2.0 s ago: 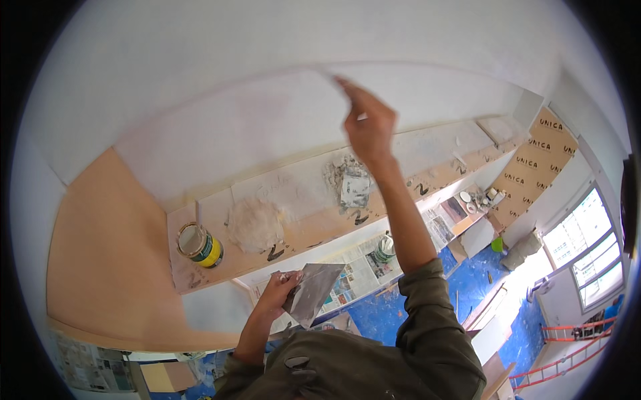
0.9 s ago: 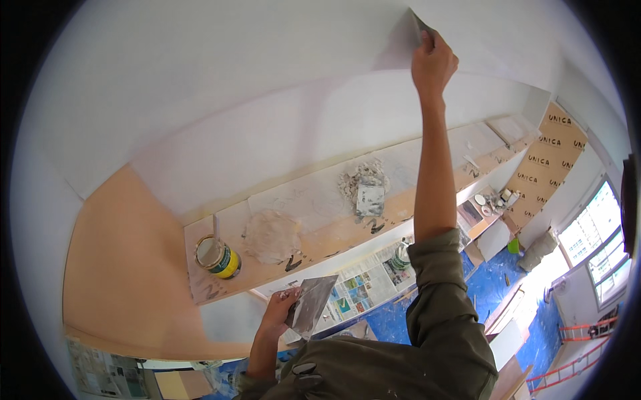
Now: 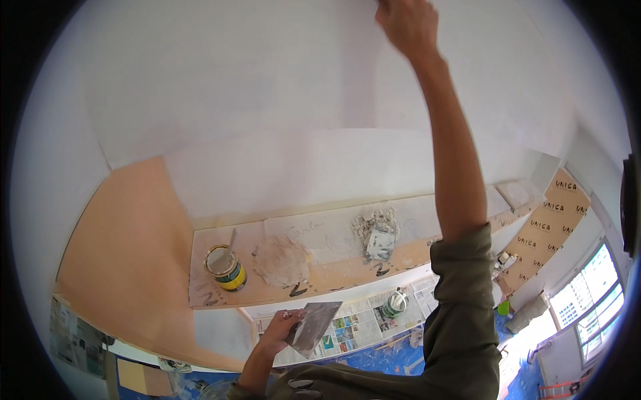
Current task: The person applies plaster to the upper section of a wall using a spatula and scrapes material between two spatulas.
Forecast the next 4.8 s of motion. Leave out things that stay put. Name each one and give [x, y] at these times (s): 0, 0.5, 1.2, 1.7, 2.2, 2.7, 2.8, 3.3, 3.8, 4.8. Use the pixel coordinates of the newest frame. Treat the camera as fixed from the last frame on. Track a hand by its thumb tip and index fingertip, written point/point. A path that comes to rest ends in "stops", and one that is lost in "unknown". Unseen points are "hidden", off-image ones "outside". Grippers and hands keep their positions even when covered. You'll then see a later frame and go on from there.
plaster-smeared square metal spatula: [312, 327] [313, 328] [322, 331] [309, 329] [302, 308] [297, 300] [297, 299] [290, 294] [294, 293] [305, 295]
shiny rectangular metal spatula: [402, 59] [455, 14] [387, 149] outside outside outside outside outside outside [352, 72]
left hand: [302, 312]/[307, 315] [302, 313]/[307, 317] [315, 315]/[319, 320] [299, 315]/[303, 316] [299, 317]/[297, 302] [283, 294]/[291, 297] [284, 291]/[292, 294] [276, 291]/[283, 291] [281, 285]/[288, 286] [290, 282]/[296, 284]
right hand: outside [459, 17]/[451, 12] [393, 158]/[380, 151] outside unknown

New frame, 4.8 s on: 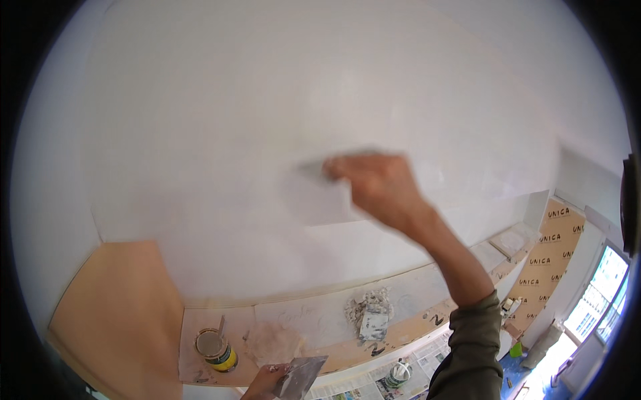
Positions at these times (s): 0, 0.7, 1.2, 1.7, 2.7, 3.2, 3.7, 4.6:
plaster-smeared square metal spatula: [301, 377] [286, 372] [300, 367] [298, 364] [321, 396] outside outside outside
shiny rectangular metal spatula: [335, 167] outside hidden hidden [437, 108] [396, 202] [376, 244] [339, 312]
left hand: [285, 366]/[292, 367] [270, 368]/[277, 370] [285, 360]/[291, 360] [285, 359]/[290, 357] [309, 381]/[314, 382] [307, 384]/[312, 386] [304, 388]/[308, 390] [278, 392]/[288, 394]
right hand: [357, 163]/[333, 160] outside outside outside [448, 119]/[444, 107] [406, 211]/[391, 201] [411, 60]/[403, 49] [357, 299]/[351, 300]

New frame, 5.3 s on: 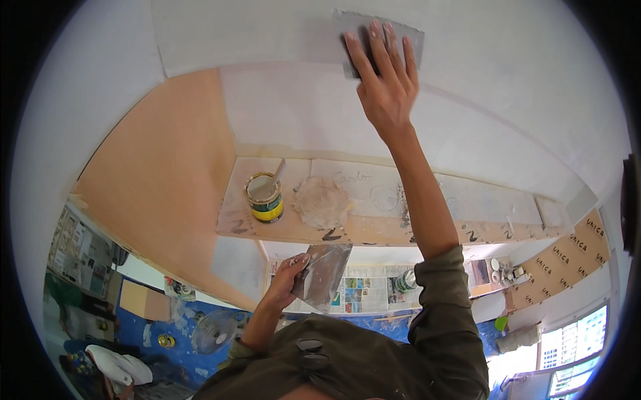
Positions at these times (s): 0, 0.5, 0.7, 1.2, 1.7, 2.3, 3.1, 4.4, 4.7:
plaster-smeared square metal spatula: [322, 275] [314, 275] [315, 276] [312, 278] [311, 276] [311, 275] [273, 265] [287, 255] [287, 247]
shiny rectangular metal spatula: [382, 46] [373, 56] [408, 15] [330, 69] [307, 124] [380, 220] [352, 228] [337, 220] [336, 225]
left hand: [306, 257]/[314, 258] [299, 256]/[306, 257] [300, 257]/[308, 258] [300, 259]/[305, 262] [297, 263]/[303, 264] [295, 262]/[303, 261] [252, 261]/[257, 253] [268, 261]/[275, 256] [267, 254]/[272, 247]
right hand: [377, 62]/[354, 32] [370, 68]/[355, 40] [410, 29]/[391, 5] [336, 87]/[325, 64] [305, 134]/[296, 121] [392, 219]/[389, 211] [367, 224]/[361, 216] [358, 215]/[350, 205] [353, 227]/[346, 226]

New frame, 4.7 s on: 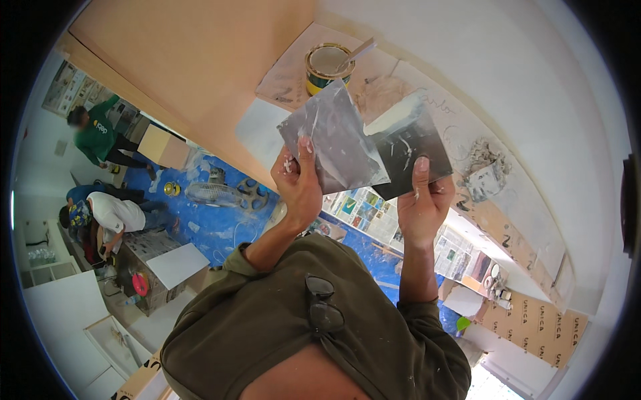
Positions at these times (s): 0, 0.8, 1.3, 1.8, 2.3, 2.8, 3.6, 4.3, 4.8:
plaster-smeared square metal spatula: [333, 140] [361, 121] [352, 198] [360, 204] [363, 200] [361, 197] [363, 213] [367, 207] [365, 202]
shiny rectangular metal spatula: [408, 146] [407, 206] [412, 216] [420, 204] [402, 209] [387, 226] [411, 200] [408, 216] [418, 216]
left hand: [303, 139]/[314, 132] [330, 105]/[338, 111] [372, 178]/[364, 184] [370, 178]/[360, 186] [373, 173]/[369, 181] [366, 174]/[357, 184] [380, 174]/[372, 192] [367, 177]/[363, 191] [367, 173]/[363, 179]
right hand: [426, 161]/[418, 154] [418, 211]/[412, 217] [409, 193]/[414, 173] [429, 221]/[420, 208] [415, 231]/[404, 213] [406, 231]/[398, 223] [414, 181]/[422, 179] [414, 200]/[413, 193] [421, 231]/[412, 220]

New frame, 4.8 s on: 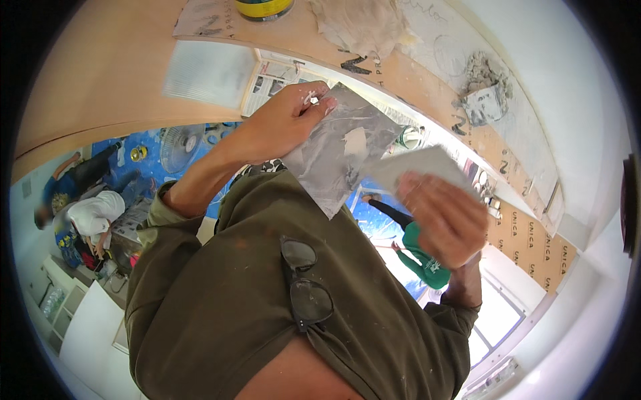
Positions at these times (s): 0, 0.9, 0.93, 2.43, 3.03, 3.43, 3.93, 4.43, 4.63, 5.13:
plaster-smeared square metal spatula: [339, 147] [332, 151] [333, 151] [334, 117] [335, 73] [334, 62] [335, 59] [331, 61] [330, 61] [332, 66]
shiny rectangular metal spatula: [416, 174] [393, 182] [398, 182] [591, 234] hidden hidden hidden hidden hidden hidden
left hand: [337, 109]/[333, 114] [328, 111]/[320, 121] [328, 112]/[319, 121] [326, 82]/[326, 89] [319, 61]/[327, 56] [314, 50]/[321, 45] [313, 50]/[321, 50] [310, 45]/[319, 45] [305, 52]/[312, 55] [310, 45]/[316, 51]
right hand: [419, 194]/[409, 182] [388, 197]/[383, 187] [391, 198]/[385, 189] [584, 246]/[591, 252] unknown

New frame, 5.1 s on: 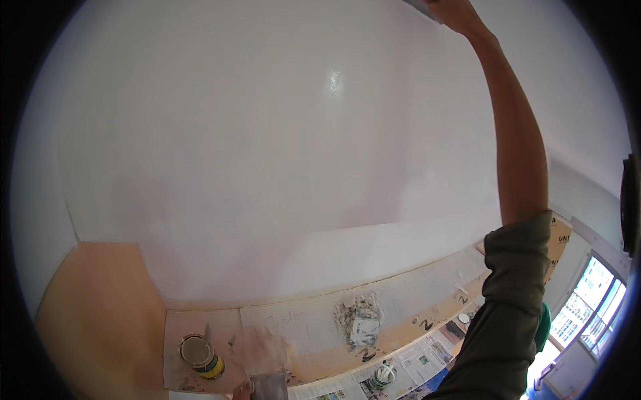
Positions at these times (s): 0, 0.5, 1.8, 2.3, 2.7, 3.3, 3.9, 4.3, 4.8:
shiny rectangular metal spatula: [424, 8] outside hidden hidden hidden hidden outside [421, 5] outside
right hand: [438, 1]/outside outside outside [439, 4]/outside outside outside outside [423, 4]/outside outside

